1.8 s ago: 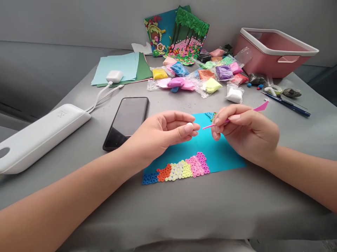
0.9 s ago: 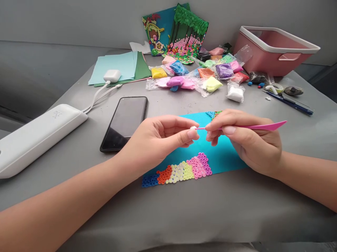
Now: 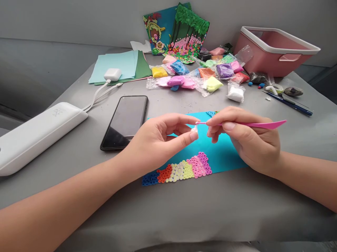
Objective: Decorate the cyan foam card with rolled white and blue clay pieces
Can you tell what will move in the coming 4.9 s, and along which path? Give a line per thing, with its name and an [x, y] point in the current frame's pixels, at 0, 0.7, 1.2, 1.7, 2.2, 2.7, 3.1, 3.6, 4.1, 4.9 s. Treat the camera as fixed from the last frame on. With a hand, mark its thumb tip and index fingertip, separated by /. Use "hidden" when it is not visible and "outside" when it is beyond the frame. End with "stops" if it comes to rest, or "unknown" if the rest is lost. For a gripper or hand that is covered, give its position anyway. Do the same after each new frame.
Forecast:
pink plastic sculpting tool: [241, 125] [244, 132] [243, 131] [242, 133] [240, 134] [240, 149] [238, 154] [237, 154] [237, 154] [252, 142]
small lump of white clay: [195, 129] hidden hidden hidden hidden hidden [171, 137] hidden hidden hidden
left hand: [203, 139]/[201, 125] [204, 134]/[202, 137] [196, 120]/[193, 133] [198, 125]/[202, 134] [199, 123]/[203, 138] [183, 127]/[196, 126] [179, 134]/[194, 128] [181, 137]/[193, 129] [179, 142]/[194, 130] [199, 121]/[190, 132]
right hand: [224, 124]/[209, 127] [224, 133]/[206, 140] [226, 132]/[208, 138] [222, 134]/[206, 143] [221, 134]/[207, 144] [219, 155]/[219, 175] [216, 161]/[216, 181] [217, 162]/[215, 180] [215, 161]/[214, 180] [228, 144]/[221, 162]

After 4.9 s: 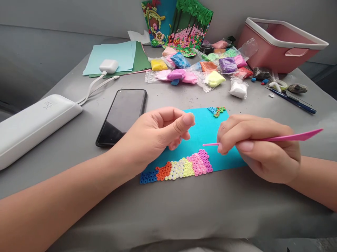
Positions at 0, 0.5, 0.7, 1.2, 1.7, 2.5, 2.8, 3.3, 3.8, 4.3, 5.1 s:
pink plastic sculpting tool: [262, 139] [259, 131] [260, 131] [260, 131] [258, 128] [260, 124] [259, 143] [259, 138] [260, 131] [258, 132] [253, 133]
small lump of white clay: hidden [194, 123] [197, 125] [198, 124] [198, 126] [197, 124] [182, 120] hidden hidden hidden hidden
left hand: [202, 116]/[191, 128] [204, 120]/[201, 123] [211, 121]/[202, 129] [207, 137]/[207, 122] [210, 134]/[210, 123] [208, 127]/[208, 120] [186, 123]/[191, 116] [218, 147]/[208, 150] [207, 125]/[194, 140] [205, 124]/[206, 137] [206, 129]/[206, 147]
right hand: [233, 141]/[226, 161] [235, 130]/[217, 137] [233, 130]/[216, 137] [234, 130]/[216, 137] [233, 127]/[214, 134] [235, 121]/[218, 125] [231, 151]/[226, 173] [231, 141]/[221, 159] [234, 132]/[221, 146] [233, 133]/[217, 145] [228, 135]/[215, 148]

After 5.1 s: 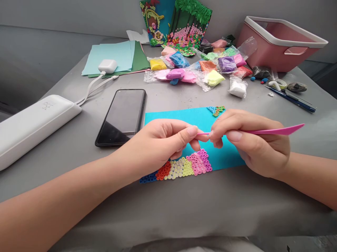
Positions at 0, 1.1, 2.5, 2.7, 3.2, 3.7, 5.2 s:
pink plastic sculpting tool: [252, 132] [254, 173] [248, 166] [255, 146] [258, 124] [259, 134] [255, 133]
small lump of white clay: hidden [185, 125] [192, 126] [194, 126] [196, 126] [198, 128] [196, 129]
left hand: [205, 128]/[205, 146] [198, 126]/[192, 117] [202, 128]/[194, 121] [203, 129]/[196, 122] [204, 124]/[201, 119] [206, 128]/[201, 119] [205, 137]/[200, 118]
right hand: [227, 134]/[214, 147] [231, 171]/[224, 192] [226, 168]/[219, 190] [229, 150]/[219, 168] [236, 126]/[227, 144] [232, 132]/[217, 144] [229, 132]/[213, 141]

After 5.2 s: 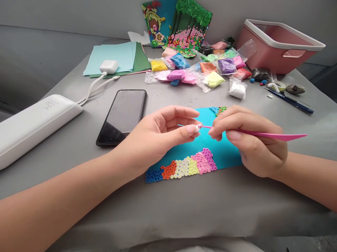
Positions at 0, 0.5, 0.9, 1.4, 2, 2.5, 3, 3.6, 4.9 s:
pink plastic sculpting tool: [253, 133] [252, 136] [257, 134] [259, 139] [261, 145] [263, 145] [256, 145] [255, 137] [230, 132]
small lump of white clay: [196, 129] [197, 129] [193, 126] [172, 137] hidden hidden hidden hidden hidden
left hand: [205, 137]/[200, 118] [204, 135]/[200, 118] [201, 123]/[201, 116] [198, 114]/[202, 118] [200, 120]/[192, 130] [198, 116]/[198, 131] [203, 120]/[203, 141] [195, 114]/[202, 127] [189, 123]/[196, 127]
right hand: [229, 132]/[213, 141] [227, 131]/[211, 141] [233, 129]/[216, 138] [234, 134]/[214, 143] [235, 140]/[213, 148] [238, 139]/[213, 149] [233, 139]/[212, 151] [228, 137]/[218, 154] [212, 143]/[211, 159]

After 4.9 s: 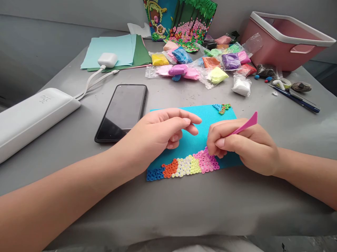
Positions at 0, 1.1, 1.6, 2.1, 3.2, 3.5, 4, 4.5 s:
pink plastic sculpting tool: [238, 130] [264, 118] [269, 121] [268, 129] [269, 131] [266, 131] [268, 127] [273, 128]
small lump of white clay: hidden [181, 121] [199, 123] [202, 128] [202, 125] [203, 126] [204, 129] [183, 124]
left hand: [194, 120]/[201, 124] [200, 97]/[194, 121] [211, 130]/[206, 122] [213, 137]/[214, 128] [213, 135]/[209, 125] [215, 135]/[211, 130] [215, 140]/[212, 120] [191, 115]/[201, 113]
right hand: [217, 141]/[216, 158] [236, 125]/[231, 142] [243, 122]/[229, 135] [238, 130]/[222, 144] [241, 130]/[221, 141] [237, 129]/[219, 142] [239, 126]/[221, 134] [244, 125]/[224, 132]

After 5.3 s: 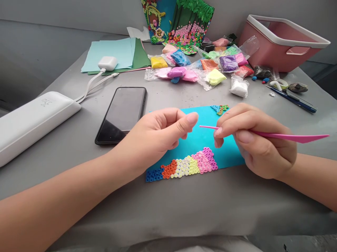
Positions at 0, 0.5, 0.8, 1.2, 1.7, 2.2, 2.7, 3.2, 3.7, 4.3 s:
pink plastic sculpting tool: [264, 134] [263, 134] [263, 134] [260, 135] [257, 134] [259, 149] [255, 157] [256, 155] [251, 156] [262, 122]
left hand: [202, 119]/[185, 138] [203, 115]/[189, 138] [201, 122]/[200, 132] [205, 124]/[207, 136] [207, 127]/[205, 146] [191, 124]/[199, 117] [198, 121]/[201, 121] [196, 123]/[201, 123] [201, 128]/[201, 124] [206, 127]/[203, 128]
right hand: [237, 134]/[217, 143] [236, 135]/[216, 143] [236, 134]/[217, 145] [234, 134]/[214, 145] [230, 134]/[215, 145] [230, 152]/[228, 173] [226, 158]/[222, 176] [227, 155]/[222, 174] [226, 156]/[219, 175] [241, 128]/[232, 146]

